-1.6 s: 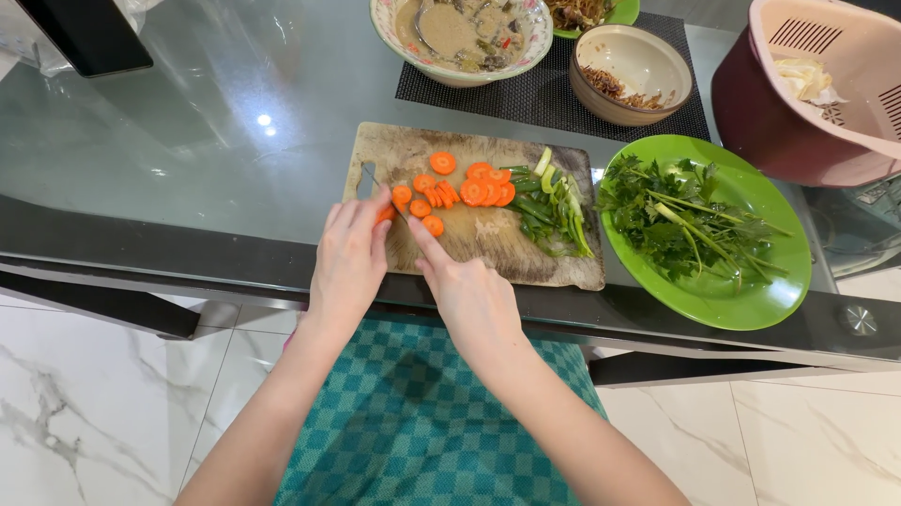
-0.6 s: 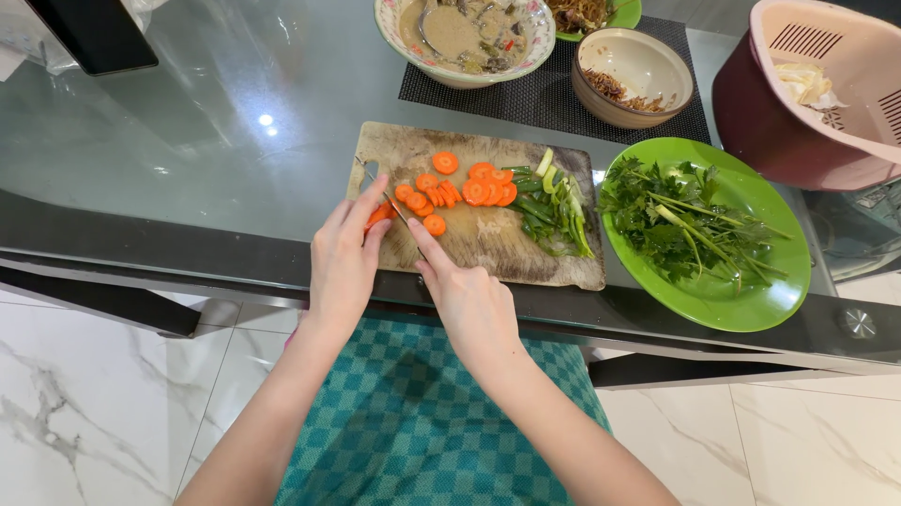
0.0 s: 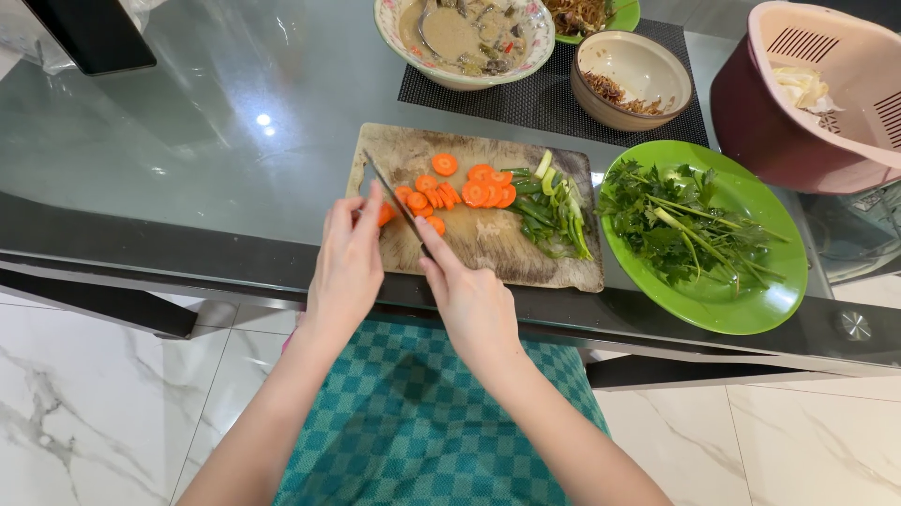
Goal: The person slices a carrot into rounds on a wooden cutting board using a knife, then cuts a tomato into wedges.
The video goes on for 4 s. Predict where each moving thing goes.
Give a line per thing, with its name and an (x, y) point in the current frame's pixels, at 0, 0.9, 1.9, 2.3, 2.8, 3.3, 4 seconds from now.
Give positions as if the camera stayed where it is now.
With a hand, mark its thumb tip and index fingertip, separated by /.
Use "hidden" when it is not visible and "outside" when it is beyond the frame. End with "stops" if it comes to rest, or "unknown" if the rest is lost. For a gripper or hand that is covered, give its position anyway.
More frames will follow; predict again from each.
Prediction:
left hand: (374, 230)/(376, 181) (371, 234)/(369, 206) (373, 232)/(381, 191) (374, 229)/(381, 195) (374, 229)/(367, 188) (375, 228)/(374, 187) (377, 225)/(367, 194)
right hand: (421, 263)/(422, 216) (412, 283)/(413, 233) (412, 273)/(412, 223) (413, 275)/(410, 224) (415, 272)/(412, 223) (414, 271)/(411, 223) (419, 262)/(418, 213)

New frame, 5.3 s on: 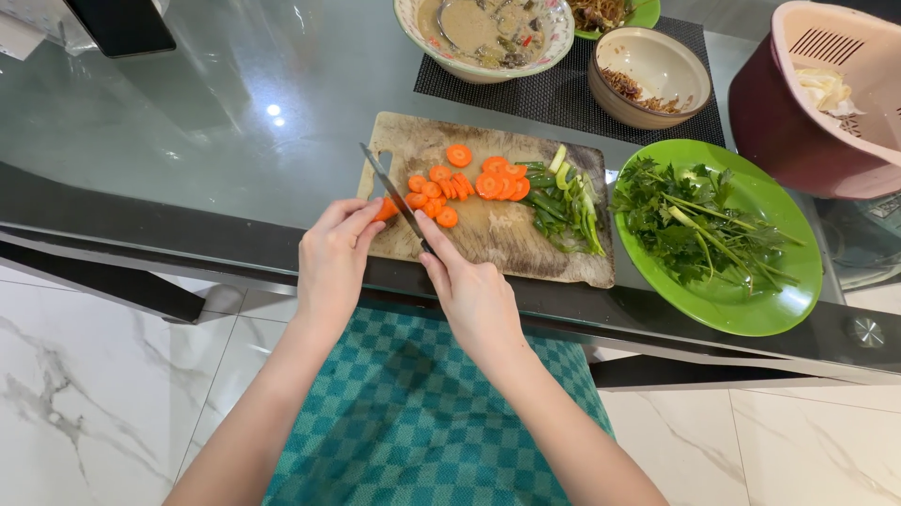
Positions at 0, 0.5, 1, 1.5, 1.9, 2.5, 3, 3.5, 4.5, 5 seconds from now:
kitchen knife with yellow and black handle: (404, 208) (398, 212) (393, 213) (399, 217) (397, 219) (397, 220) stops
left hand: (377, 222)/(376, 200) (376, 220)/(374, 205) (377, 219)/(374, 203) (382, 222)/(373, 209) (379, 221)/(373, 210) (380, 224)/(372, 210) (378, 224)/(370, 212) (377, 223)/(369, 210) (378, 221)/(361, 210) (374, 218)/(361, 213)
right hand: (420, 259)/(420, 210) (418, 265)/(413, 217) (412, 267)/(407, 216) (418, 270)/(416, 222) (413, 270)/(411, 220) (415, 273)/(414, 223) (410, 275)/(408, 223) (410, 274)/(408, 223) (412, 272)/(410, 222) (407, 272)/(402, 220)

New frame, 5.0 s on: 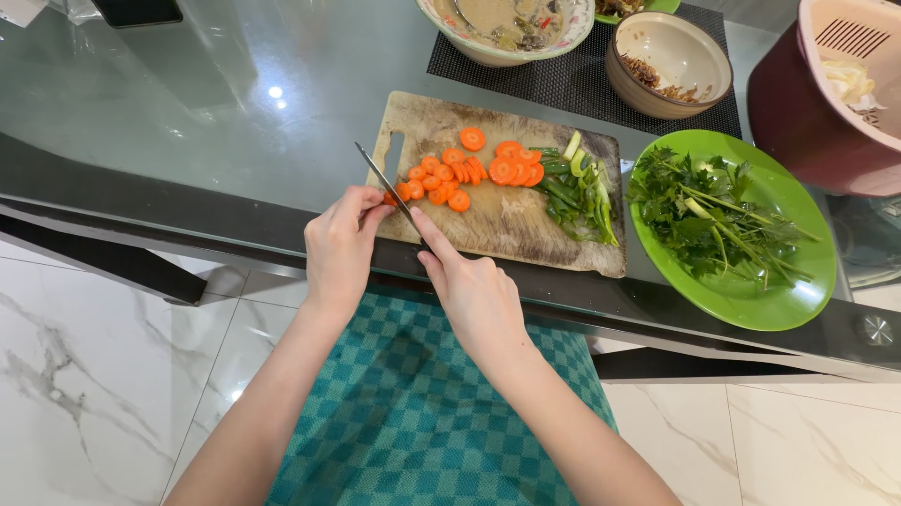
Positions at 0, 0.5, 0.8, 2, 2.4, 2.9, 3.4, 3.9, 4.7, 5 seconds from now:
kitchen knife with yellow and black handle: (403, 207) (398, 202) (397, 204) (494, 190) (515, 199) (537, 202) (548, 205) (562, 207) (637, 212) (725, 243)
pile of carrot slices: (466, 171) (466, 171) (466, 171) (466, 171) (503, 171) (498, 174) (500, 175) (522, 181) (456, 181) (456, 181)
left hand: (386, 204)/(373, 198) (380, 200)/(370, 200) (380, 199)/(370, 199) (384, 171)/(381, 162) (496, 187)/(486, 176) (497, 194)/(485, 159) (505, 169)/(466, 137) (535, 149)/(505, 134) (606, 139)/(600, 130) (683, 150)/(669, 138)
right hand: (419, 259)/(416, 207) (413, 251)/(409, 200) (411, 249)/(407, 198) (499, 248)/(507, 197) (518, 252)/(526, 207) (536, 253)/(551, 208) (546, 259)/(563, 215) (552, 256)/(570, 216) (627, 263)/(646, 214) (701, 287)/(716, 250)

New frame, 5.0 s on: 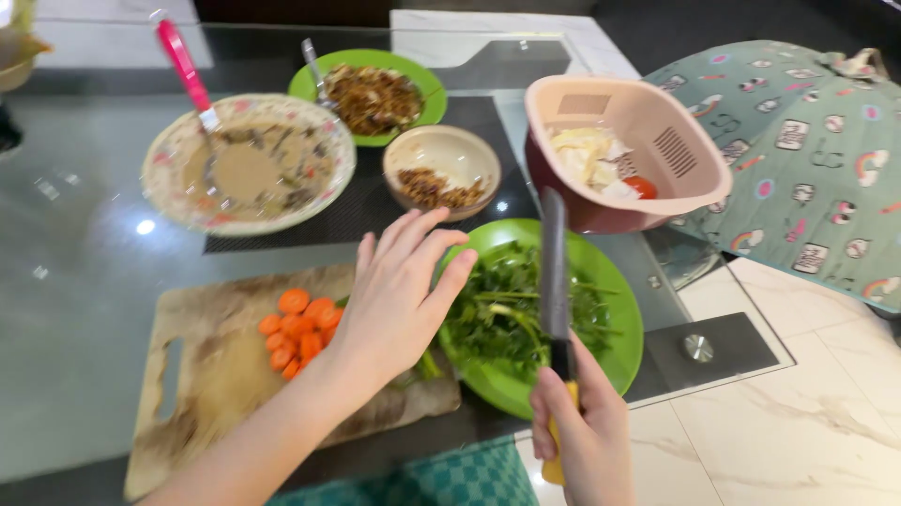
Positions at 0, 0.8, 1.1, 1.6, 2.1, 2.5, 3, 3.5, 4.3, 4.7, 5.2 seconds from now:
kitchen knife with yellow and black handle: (558, 318) (644, 356) (662, 364) (690, 357) (683, 350) (661, 346) (614, 316) (503, 340) (298, 373) (286, 376) (281, 367)
red tomato: (638, 188) hidden hidden (628, 111) (642, 113) (622, 137) (558, 108) (283, 309) (236, 355) (228, 363) (232, 361)
left hand: (467, 260)/(461, 242) (615, 229)/(611, 208) (595, 225)/(610, 189) (643, 137)/(635, 119) (647, 138)/(625, 126) (618, 166)/(619, 151) (560, 79)/(560, 79) (314, 319)/(287, 273) (264, 375)/(232, 328) (257, 383)/(224, 339) (259, 384)/(226, 338)

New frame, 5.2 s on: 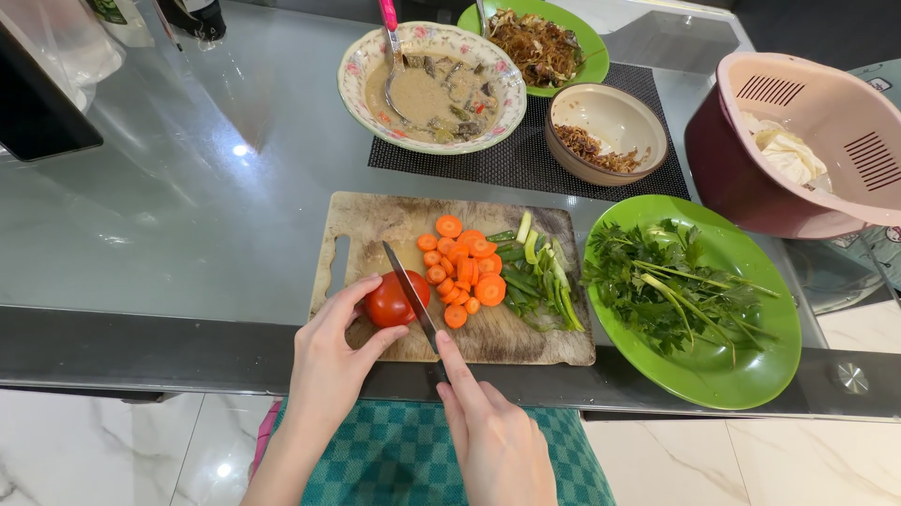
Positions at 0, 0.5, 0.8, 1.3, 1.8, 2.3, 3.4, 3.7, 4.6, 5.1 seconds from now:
kitchen knife with yellow and black handle: (422, 315) (413, 301) (407, 304) (414, 306) (424, 313) (428, 309) (416, 296) (412, 294) (412, 317) (419, 329)
left hand: (402, 328)/(376, 279) (401, 331)/(374, 281) (401, 334)/(371, 286) (408, 334)/(381, 272) (407, 330)/(378, 283) (408, 335)/(402, 252) (404, 320)/(392, 243) (400, 318)/(386, 241) (399, 328)/(378, 272) (399, 329)/(378, 277)
right hand: (442, 394)/(443, 325) (434, 377)/(431, 306) (442, 378)/(428, 304) (448, 389)/(434, 305) (450, 380)/(460, 343) (461, 383)/(456, 311) (442, 350)/(440, 288) (436, 350)/(434, 285) (453, 400)/(423, 325) (444, 406)/(439, 339)

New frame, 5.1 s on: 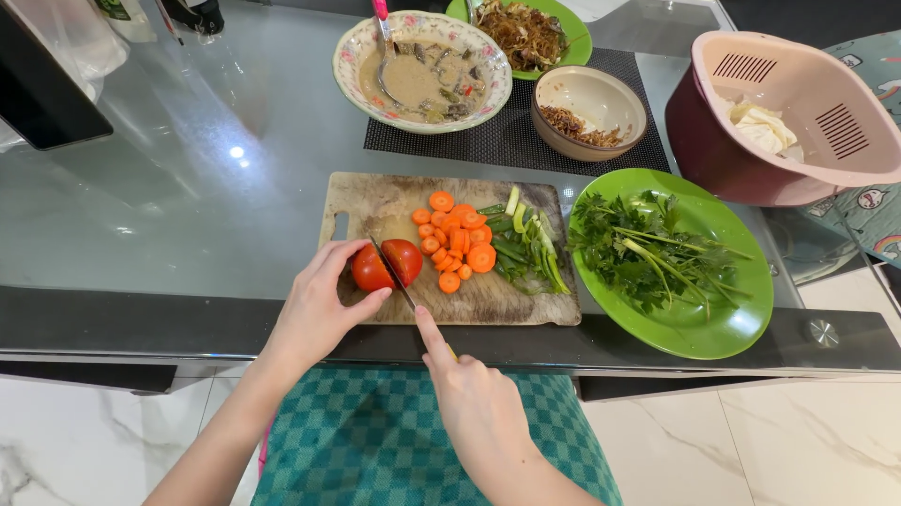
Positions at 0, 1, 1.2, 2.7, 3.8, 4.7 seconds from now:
kitchen knife with yellow and black handle: (404, 292) (394, 296) (393, 294) (372, 295) (373, 296) (363, 289)
red tomato: (374, 268) (337, 283) (342, 282) (354, 279) stops
left hand: (385, 292)/(363, 244) (352, 310)/(308, 251) (357, 311)/(324, 261) (364, 308)/(334, 264) stops
right hand: (429, 364)/(423, 301) (421, 369)/(420, 306) (420, 368)/(421, 305) (406, 374)/(401, 313) (404, 377)/(402, 314) (390, 359)/(388, 292)

